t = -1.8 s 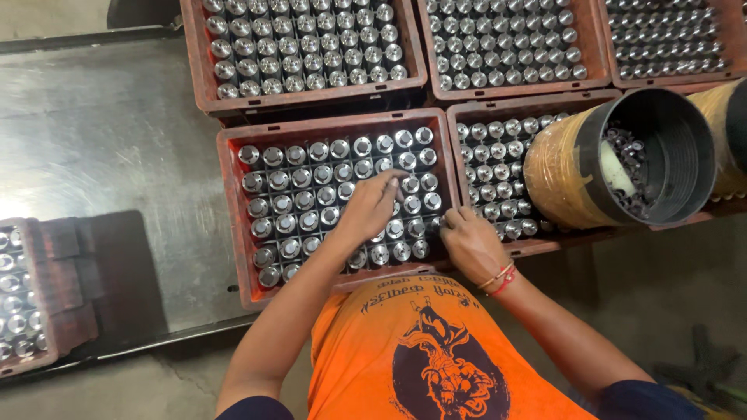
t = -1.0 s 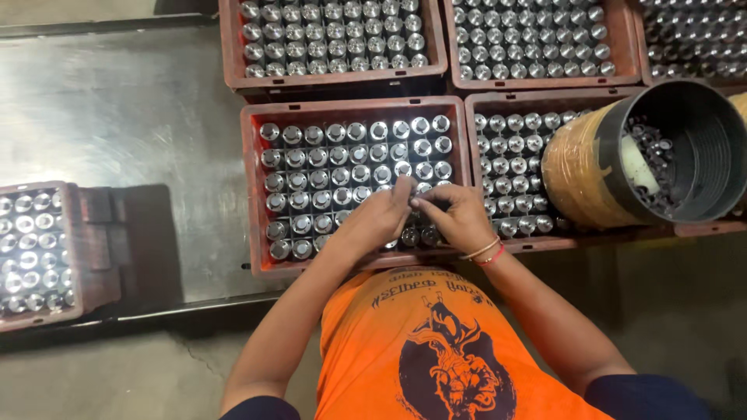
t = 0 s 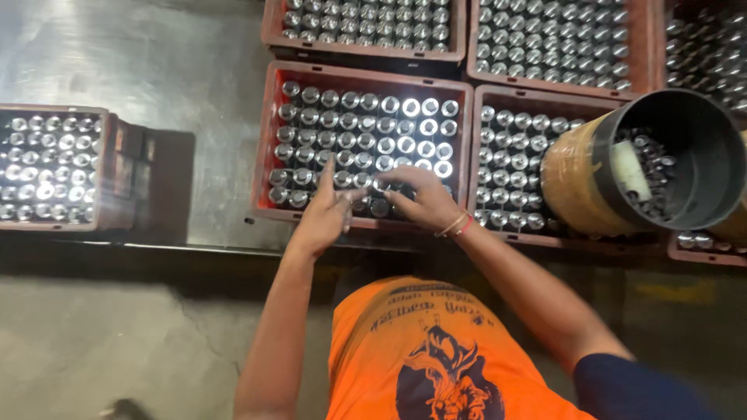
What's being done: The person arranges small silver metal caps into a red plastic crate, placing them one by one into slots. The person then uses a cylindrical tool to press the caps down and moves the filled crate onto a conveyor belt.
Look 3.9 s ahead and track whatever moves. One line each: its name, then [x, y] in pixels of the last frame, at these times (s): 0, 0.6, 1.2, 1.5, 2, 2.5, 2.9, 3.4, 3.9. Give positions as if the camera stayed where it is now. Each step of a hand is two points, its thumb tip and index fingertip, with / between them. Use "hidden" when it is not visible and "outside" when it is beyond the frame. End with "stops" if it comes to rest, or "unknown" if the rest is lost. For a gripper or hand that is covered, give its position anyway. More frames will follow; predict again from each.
cream cylindrical pressing tool: [630, 170] [630, 170] [630, 170] [630, 170] [630, 170] [617, 159] [627, 155] [522, 115] [269, 181]
left hand: [352, 195]/[334, 160] [367, 188]/[364, 167] [384, 179]/[385, 174] [419, 215]/[423, 206] [412, 216]/[412, 202] [414, 212]/[410, 206] [407, 206]/[405, 203] [403, 210]/[398, 193] [223, 235]/[217, 232]
right hand: [383, 196]/[375, 179] [405, 206]/[406, 198] [430, 219]/[404, 212] [492, 207]/[492, 192] [639, 181]/[653, 172] [609, 171]/[634, 168] [627, 165]/[649, 162] [520, 137]/[557, 103] [278, 196]/[266, 162]

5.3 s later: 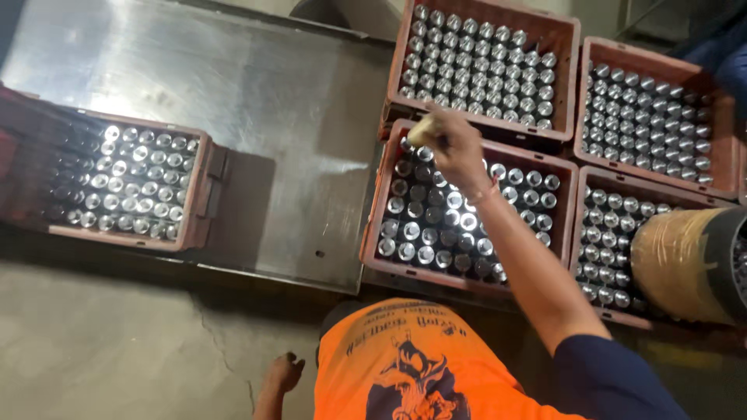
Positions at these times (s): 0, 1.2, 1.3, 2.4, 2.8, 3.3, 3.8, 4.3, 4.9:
cream cylindrical pressing tool: [425, 132] [429, 218] [439, 216] [465, 184] [467, 161] [491, 151] [478, 195] [468, 235] [510, 247]
left hand: [310, 348]/[297, 345] [320, 316]/[314, 313] [319, 316]/[311, 312] [322, 306]/[307, 312] [322, 304]/[313, 312] [324, 301]/[311, 312] [308, 257]/[303, 256] [405, 223]/[384, 187] [405, 223]/[385, 184]
right hand: [423, 135]/[427, 106] [427, 227]/[423, 204] [432, 226]/[431, 203] [448, 198]/[450, 172] [464, 163]/[472, 136] [482, 157]/[500, 129] [467, 207]/[481, 175] [462, 245]/[470, 216] [491, 254]/[504, 234]

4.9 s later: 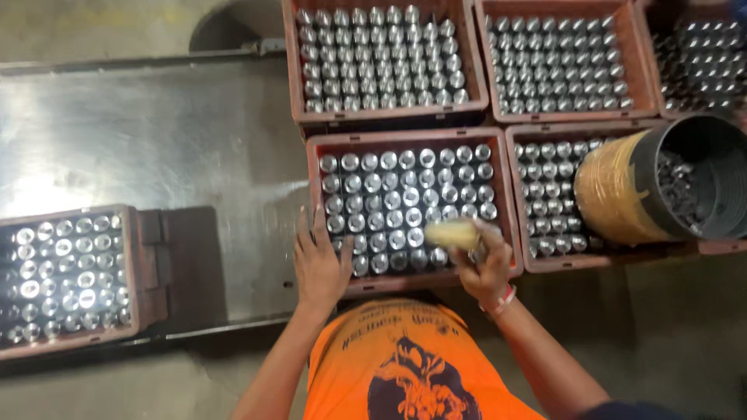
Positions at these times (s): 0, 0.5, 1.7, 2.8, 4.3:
cream cylindrical pressing tool: [453, 234] [449, 188] [458, 174] [467, 256] [469, 151]
right hand: [438, 245]/[444, 224] [433, 201]/[439, 178] [443, 185]/[459, 155] [465, 262]/[474, 236] [468, 151]/[483, 115]

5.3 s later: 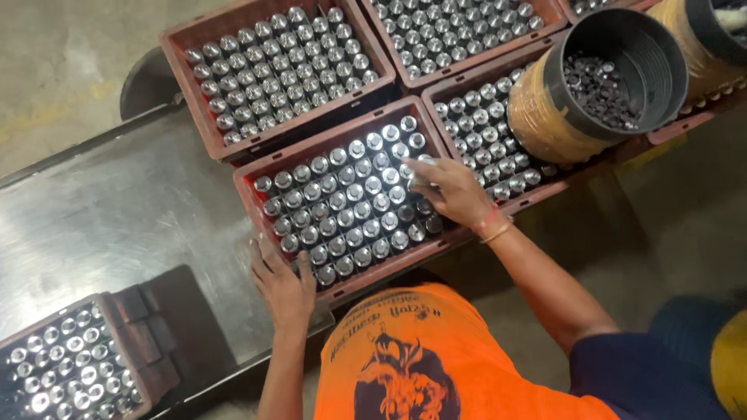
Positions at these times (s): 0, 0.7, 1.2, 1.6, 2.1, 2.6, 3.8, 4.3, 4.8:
cream cylindrical pressing tool: [420, 177] [469, 187] [451, 141] [415, 121] [454, 129] [444, 166] hidden [462, 181] [502, 189]
left hand: [306, 254]/[262, 238] [308, 253]/[266, 234] [309, 251]/[261, 232] [309, 251]/[261, 231] [169, 290]/[142, 289] [159, 342]/[118, 358] [580, 80]/[576, 83] [476, 115]/[478, 94] [397, 207]/[392, 198]
right hand: [411, 189]/[408, 170] [450, 201]/[459, 172] [431, 159]/[429, 158] [408, 124]/[409, 111] [454, 133]/[478, 97] [442, 170]/[465, 140] [406, 235]/[397, 213] [467, 186]/[485, 155] [499, 192]/[526, 164]

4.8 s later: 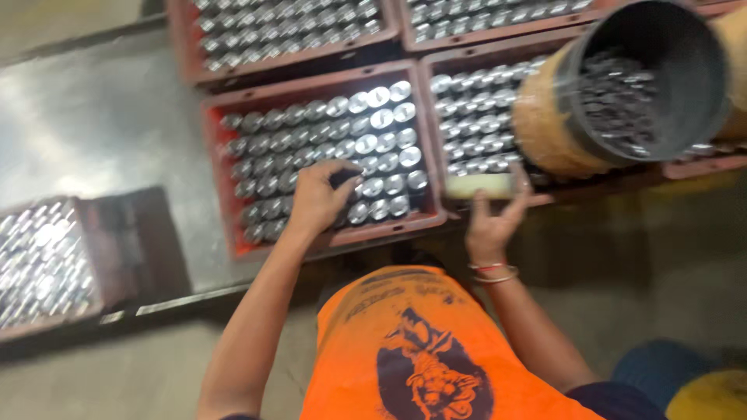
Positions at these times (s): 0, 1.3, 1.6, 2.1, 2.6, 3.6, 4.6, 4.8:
cream cylindrical pressing tool: [480, 187] [469, 187] [469, 188] [469, 187] [469, 185] [418, 149] [405, 83] [360, 16]
left hand: [360, 179]/[358, 169] [348, 204]/[358, 205] [350, 208]/[353, 206] [375, 218]/[374, 216] [378, 213]/[380, 207] [249, 203]/[211, 183] [258, 196]/[227, 189] [247, 188]/[229, 198]
right hand: [475, 189]/[512, 166] [465, 189]/[498, 166] [466, 189]/[500, 169] [465, 188]/[499, 166] [466, 186]/[500, 165] [402, 158]/[415, 131] [399, 74]/[421, 48] [350, 9]/outside

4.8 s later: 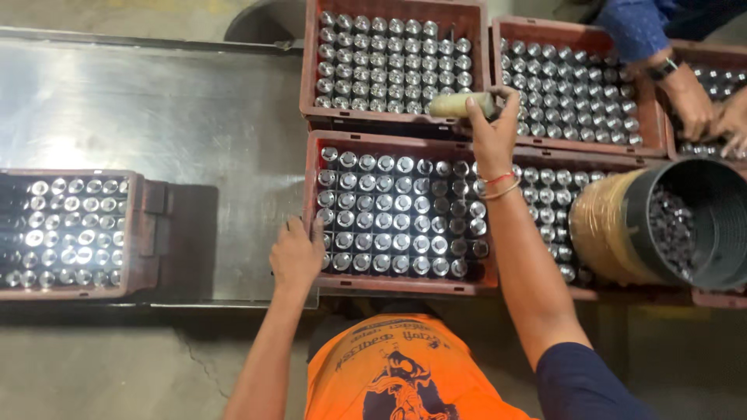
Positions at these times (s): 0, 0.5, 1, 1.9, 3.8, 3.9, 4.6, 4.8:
red plastic crate of silver metal parts: [402, 213] [401, 224] [386, 217] [246, 242] [10, 206] [10, 206] hidden hidden
cream cylindrical pressing tool: [461, 106] [401, 65] stops
left hand: [320, 220]/[297, 224] [321, 249]/[298, 254] [301, 229]/[281, 234] [161, 230]/[161, 240] unknown
right hand: [467, 103]/[485, 90] [485, 204]/[511, 184] [467, 205]/[492, 203] [377, 238]/[382, 248] [239, 253]/[261, 233] [318, 254]/[337, 243] [655, 320]/[676, 327] [744, 339]/outside

